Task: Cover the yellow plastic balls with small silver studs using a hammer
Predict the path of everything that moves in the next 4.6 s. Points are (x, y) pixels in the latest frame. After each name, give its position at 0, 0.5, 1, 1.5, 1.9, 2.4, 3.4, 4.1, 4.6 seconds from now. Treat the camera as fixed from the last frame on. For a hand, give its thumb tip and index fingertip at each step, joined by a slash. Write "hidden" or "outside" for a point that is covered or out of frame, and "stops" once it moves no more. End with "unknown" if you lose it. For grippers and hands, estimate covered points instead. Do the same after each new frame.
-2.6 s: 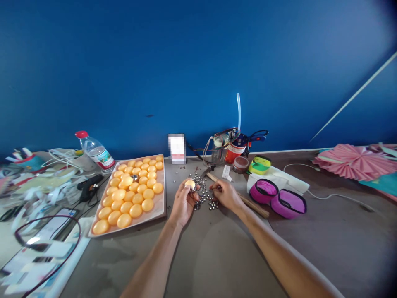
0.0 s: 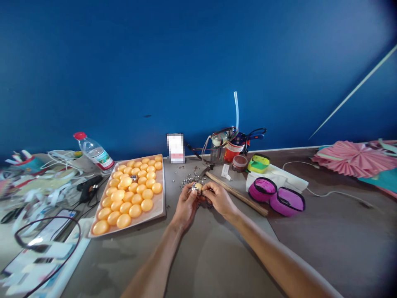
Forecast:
yellow plastic ball with silver studs: (198, 189) (198, 187) (191, 185) (190, 183) (190, 184) (185, 185) (184, 183) stops
wooden-handled hammer: (234, 191) (234, 191) (234, 191) (234, 192) (233, 190) (214, 193) (216, 195) (216, 195) (234, 189)
left hand: (197, 190)/(197, 186) (195, 188)/(198, 185) (191, 185)/(195, 185) (186, 184)/(189, 176) (187, 184)/(191, 179) (184, 183)/(187, 184) (190, 185)/(183, 178) (192, 186)/(184, 179) (181, 182)/(183, 178)
right hand: (202, 191)/(203, 192) (204, 187)/(208, 187) (220, 180)/(216, 177) (221, 185)/(221, 181) (221, 182)/(217, 178) (208, 189)/(203, 190) (207, 189)/(205, 194) (207, 189)/(205, 193) (222, 182)/(218, 177)

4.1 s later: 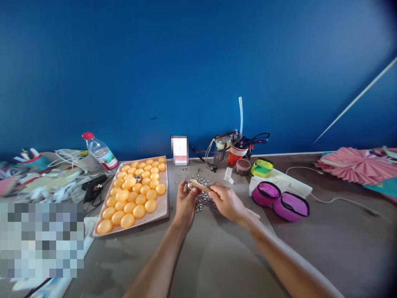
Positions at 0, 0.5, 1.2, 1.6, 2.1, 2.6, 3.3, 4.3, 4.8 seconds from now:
yellow plastic ball with silver studs: (189, 185) (189, 183) (190, 183) (192, 184) (194, 184) (199, 187) (200, 189) (201, 190) (192, 183)
wooden-handled hammer: (221, 197) (237, 192) stops
left hand: (196, 188)/(189, 180) (186, 183)/(187, 179) (186, 184)/(188, 180) (188, 184)/(189, 180) (191, 185)/(192, 180) (197, 188)/(198, 183) (200, 191)/(199, 186) (201, 192)/(199, 185) (189, 184)/(193, 184)
right hand: (211, 191)/(208, 195) (225, 185)/(221, 180) (220, 187)/(213, 179) (214, 189)/(213, 191) (215, 189)/(208, 189) (206, 192)/(205, 192) (206, 192)/(206, 194) (205, 192)/(209, 194) (217, 193)/(211, 192)

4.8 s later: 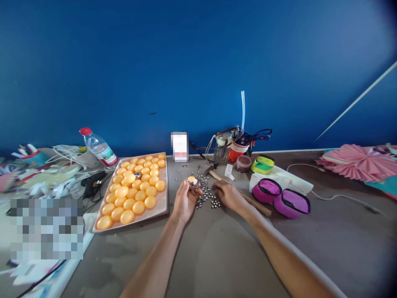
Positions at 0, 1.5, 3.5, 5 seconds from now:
yellow plastic ball with silver studs: (192, 180) (199, 185) (201, 190) (195, 182)
left hand: (189, 181)/(193, 181) (197, 184)/(201, 183) (202, 190)/(200, 184) (192, 182)/(193, 175)
right hand: (217, 190)/(211, 189) (209, 186)/(210, 185) (206, 191)/(208, 192) (215, 186)/(212, 186)

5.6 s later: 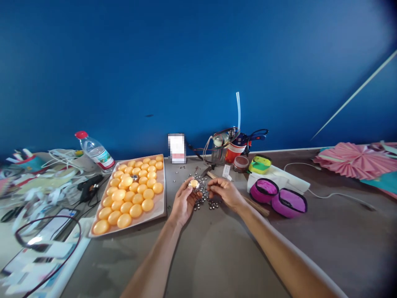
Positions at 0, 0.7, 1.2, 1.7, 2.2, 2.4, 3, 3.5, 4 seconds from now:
yellow plastic ball with silver studs: (194, 185) (199, 187) (200, 188) (200, 189) (199, 189) (200, 190) (185, 182) (178, 181) (177, 181)
pile of small silver studs: (205, 193) (205, 193) (205, 193) (205, 193) (205, 193) (205, 193) (205, 193) (198, 191) (195, 191)
left hand: (193, 187)/(193, 178) (198, 188)/(198, 181) (198, 188)/(199, 183) (199, 190)/(199, 184) (199, 191)/(199, 184) (201, 193)/(199, 185) (180, 180)/(189, 179) (171, 180)/(180, 179) (171, 179)/(179, 179)
right hand: (209, 187)/(209, 185) (206, 189)/(206, 191) (204, 190)/(205, 191) (204, 191)/(205, 192) (204, 191)/(208, 192) (203, 191)/(208, 193) (213, 186)/(211, 186) (210, 207)/(205, 184) (198, 205)/(202, 183)

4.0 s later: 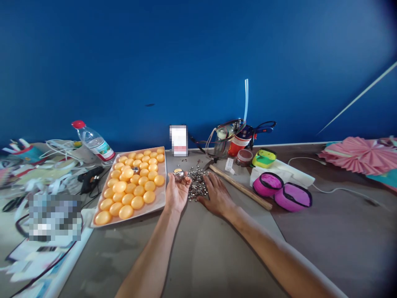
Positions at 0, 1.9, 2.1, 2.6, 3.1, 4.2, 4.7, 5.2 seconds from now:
yellow plastic ball with silver studs: (179, 174) (172, 175) (173, 176) (172, 175) (174, 175) (176, 175) (179, 175) (189, 175)
pile of small silver studs: (197, 184) (191, 181) (189, 181) (193, 178) (189, 176) (192, 178) (198, 173) (198, 173)
left hand: (172, 172)/(180, 172) (167, 176)/(171, 172) (169, 176)/(172, 172) (166, 176)/(171, 173) (168, 176)/(171, 171) (170, 175)/(174, 171) (173, 174)/(178, 171) (184, 174)/(186, 167)
right hand: (199, 198)/(204, 176) (184, 197)/(188, 177) (184, 188)/(189, 171) (182, 192)/(179, 179) (190, 189)/(188, 177) (198, 184)/(203, 171) (200, 185)/(198, 185) (203, 181)/(205, 183)

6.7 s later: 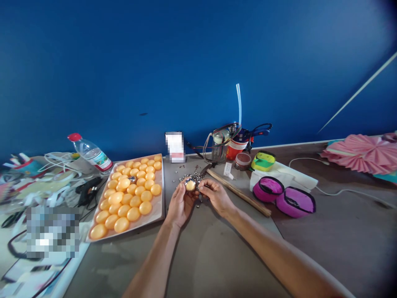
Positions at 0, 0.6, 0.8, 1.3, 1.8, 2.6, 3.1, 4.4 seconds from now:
yellow plastic ball with silver studs: (190, 186) (192, 187) (193, 187) (193, 188) (193, 189) (186, 185) (182, 184) (189, 185)
right hand: (198, 188)/(200, 189) (198, 189)/(199, 190) (198, 190)/(200, 191) (197, 190)/(200, 191) (198, 190)/(202, 191) (206, 188)/(201, 183) (208, 189)/(202, 189) (202, 186)/(201, 182)

